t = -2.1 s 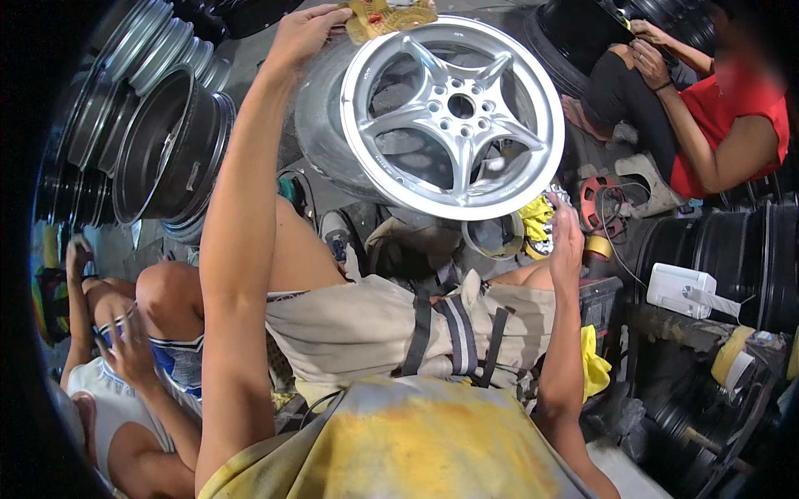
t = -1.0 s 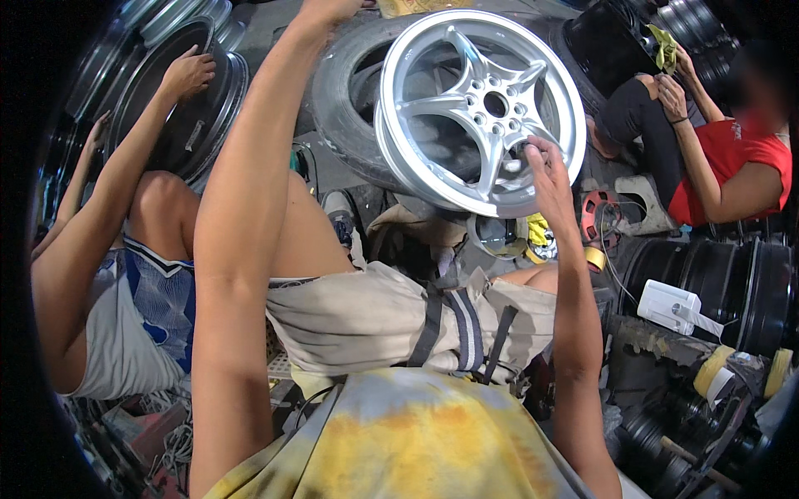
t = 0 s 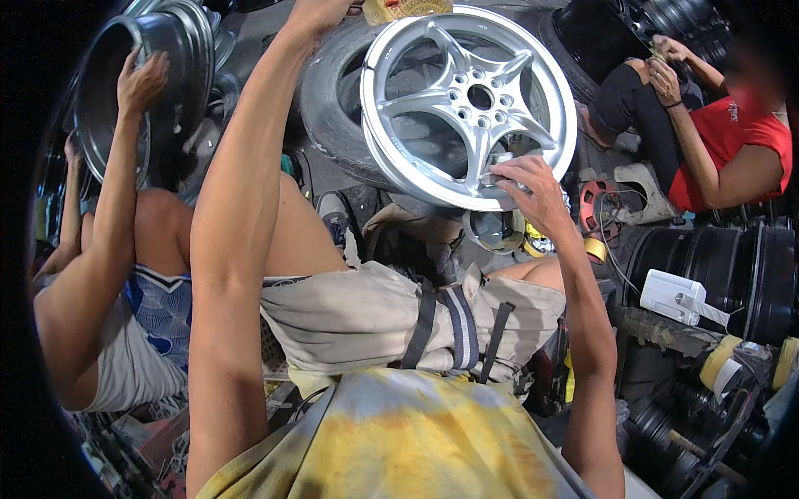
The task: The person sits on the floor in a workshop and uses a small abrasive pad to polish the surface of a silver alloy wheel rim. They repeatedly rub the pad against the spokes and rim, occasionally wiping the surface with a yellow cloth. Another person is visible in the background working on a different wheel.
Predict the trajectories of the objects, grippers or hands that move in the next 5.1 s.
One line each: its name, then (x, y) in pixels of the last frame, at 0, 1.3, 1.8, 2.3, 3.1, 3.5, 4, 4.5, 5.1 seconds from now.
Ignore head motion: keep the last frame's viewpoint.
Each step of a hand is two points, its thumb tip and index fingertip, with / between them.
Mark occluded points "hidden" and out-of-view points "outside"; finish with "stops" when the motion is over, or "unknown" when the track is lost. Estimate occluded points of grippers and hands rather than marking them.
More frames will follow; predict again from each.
yellow cardboard putty palette: (407, 9) (415, 1) outside outside (495, 22) (486, 29) (464, 8) (622, 259) (630, 241)
small metal putty blade: (494, 173) (492, 176) (539, 180) (527, 174) (542, 170) (544, 166) (586, 244) (632, 287) (626, 288)
left hand: outside outside outside outside (456, 2)/(449, 2) (461, 11)/(444, 10) (427, 4)/(433, 9) (599, 241)/(597, 241) (604, 233)/(607, 232)
right hand: (505, 186)/(497, 170) (512, 188)/(502, 174) (551, 191)/(551, 173) (543, 188)/(540, 171) (553, 179)/(552, 174) (556, 178)/(554, 171) (591, 254)/(586, 248) (636, 293)/(632, 285) (629, 298)/(628, 291)

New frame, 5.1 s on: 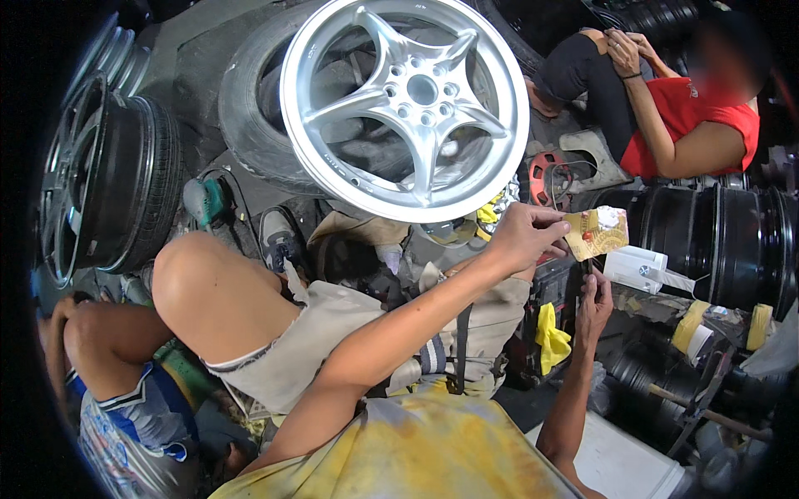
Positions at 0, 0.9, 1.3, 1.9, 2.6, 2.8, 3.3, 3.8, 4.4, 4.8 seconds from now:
yellow cardboard putty palette: (595, 232) (569, 170) (577, 176) (575, 178) (631, 194) (658, 248) (658, 224) stops
small metal putty blade: (589, 266) (590, 221) (596, 208) (603, 205) (558, 191) (520, 168) (510, 154) stops
left hand: (568, 227)/(570, 223) (539, 173)/(544, 168) (542, 173)/(545, 165) (541, 176)/(544, 170) (587, 205)/(598, 180) (622, 254)/(638, 223) (621, 239)/(632, 207) stops
right hand: (593, 277)/(591, 268) (602, 244)/(602, 229) (606, 230)/(607, 215) (612, 225)/(612, 213) (572, 217)/(573, 202) (535, 182)/(533, 168) (523, 163)/(521, 151) stops

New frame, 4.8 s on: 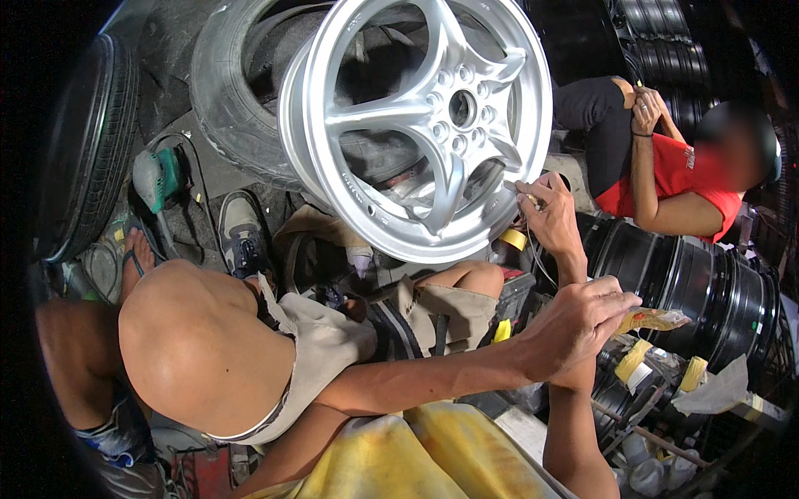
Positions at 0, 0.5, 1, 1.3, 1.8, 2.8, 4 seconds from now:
yellow cardboard putty palette: (652, 319) (650, 316) (652, 324) (655, 325) (653, 321) (636, 329) (523, 270)
small metal putty blade: (511, 185) (506, 181) (511, 181) (515, 183) (512, 180) (537, 219) (500, 307)
left hand: (620, 316)/(637, 297) (619, 315)/(636, 297) (621, 317)/(637, 301) (622, 315)/(639, 299) (622, 313)/(638, 296) (614, 322)/(625, 308) (512, 263)/(505, 261)
right hand: (525, 199)/(522, 184) (525, 197)/(521, 181) (529, 197)/(526, 180) (530, 198)/(526, 180) (530, 198)/(525, 180) (548, 237)/(546, 226) (496, 316)/(486, 307)

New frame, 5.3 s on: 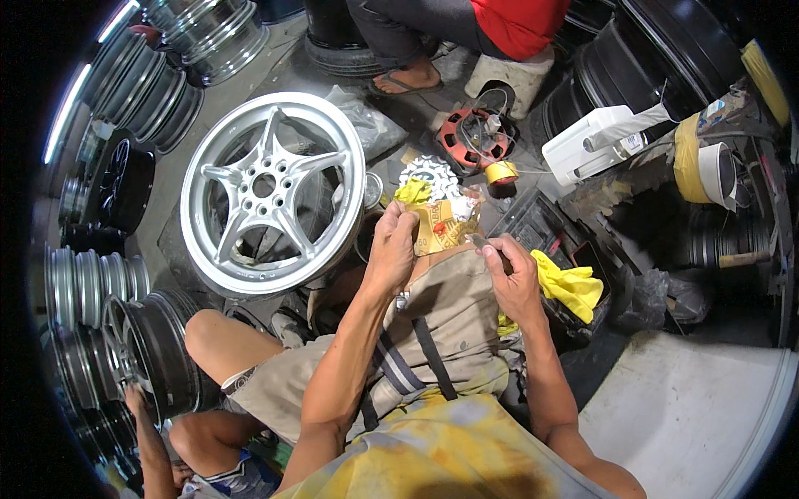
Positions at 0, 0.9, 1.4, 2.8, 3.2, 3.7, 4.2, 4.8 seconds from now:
yellow cardboard putty palette: (444, 225) (496, 180) (499, 177) (529, 223) stops
small metal putty blade: (478, 242) (516, 207) (509, 209) hidden hidden hidden hidden hidden
crumpled newspaper: (514, 353) (514, 353) (514, 353) (514, 353) (524, 341) (520, 345) (489, 319) (453, 304)
left hand: (417, 210)/(423, 207) (463, 164)/(482, 170) (466, 158)/(481, 165) (452, 204)/(446, 218) (484, 270)/(478, 274) (495, 287)/(506, 279) (528, 321)/(538, 285) (508, 260)/(517, 218)
right hand: (488, 250)/(488, 250) (525, 211)/(521, 214) (518, 214)/(517, 218) (494, 344)/(506, 335) (519, 339)/(535, 324) (544, 341)/(554, 334) (558, 279)/(556, 278) (562, 280)/(552, 290)

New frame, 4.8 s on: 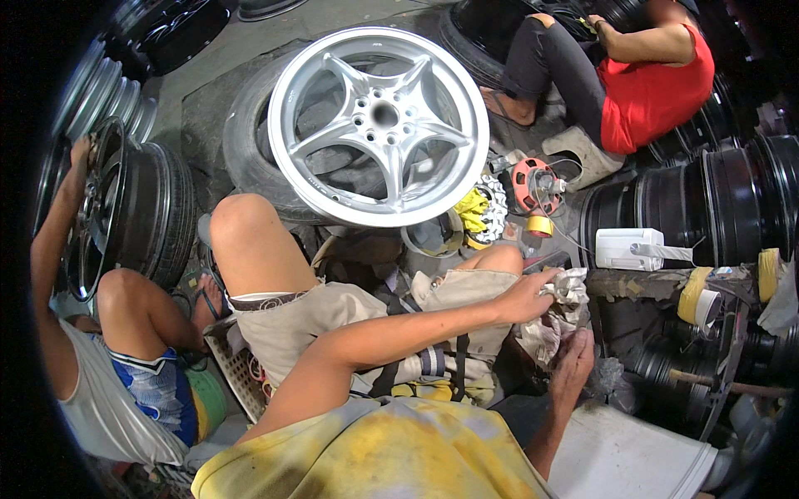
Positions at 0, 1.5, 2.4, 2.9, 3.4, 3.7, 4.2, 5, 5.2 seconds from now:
small metal putty blade: hidden hidden hidden (619, 304) (623, 297) (595, 293) (568, 296) (568, 290) (572, 288)
crumpled newspaper: (554, 314) (534, 318) (531, 315) (540, 255) (527, 387) (503, 402) stops
left hand: (548, 299)/(566, 272) (581, 330)/(542, 290) (564, 342)/(548, 311) (526, 195)/(519, 219) (516, 395)/(537, 375) (524, 343)/(516, 335) (489, 346)/(486, 342) stops
right hand: (584, 331)/(568, 335) (534, 335)/(523, 341) (553, 363)/(549, 379) (619, 324)/(596, 346) (621, 316)/(598, 324) (595, 306)/(582, 306) (559, 293)/(561, 296) (558, 289)/(566, 290) (560, 288)/(568, 288)

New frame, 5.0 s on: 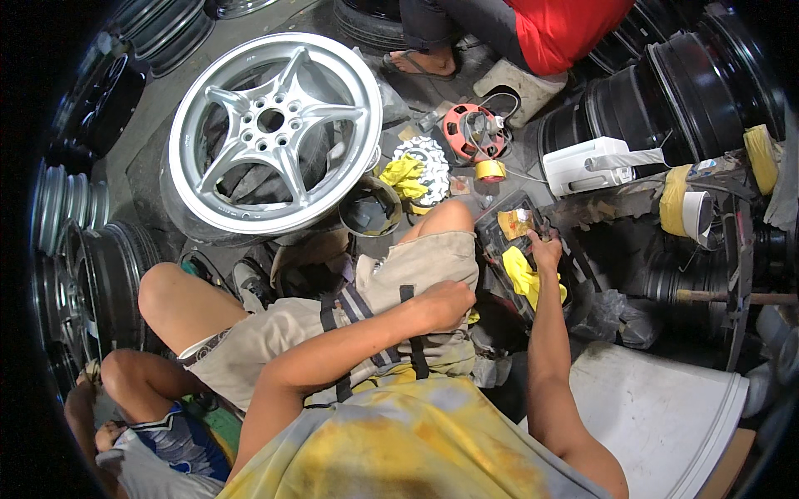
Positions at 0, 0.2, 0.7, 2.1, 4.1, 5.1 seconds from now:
yellow cardboard putty palette: (516, 223) (516, 223) (522, 220) (441, 212) (435, 145) (435, 156)
small metal putty blade: (541, 230) (545, 226) hidden hidden (525, 183) hidden
left hand: (458, 313)/(456, 309) (457, 312)/(456, 309) (463, 304)/(460, 299) (444, 188)/(438, 196) (411, 155)/(416, 148) (418, 160)/(421, 165)
right hand: (529, 231)/(539, 229) (531, 229)/(541, 227) (543, 229)/(546, 227) (523, 208)/(530, 196) (509, 190)/(516, 189) (504, 164)/(511, 147)

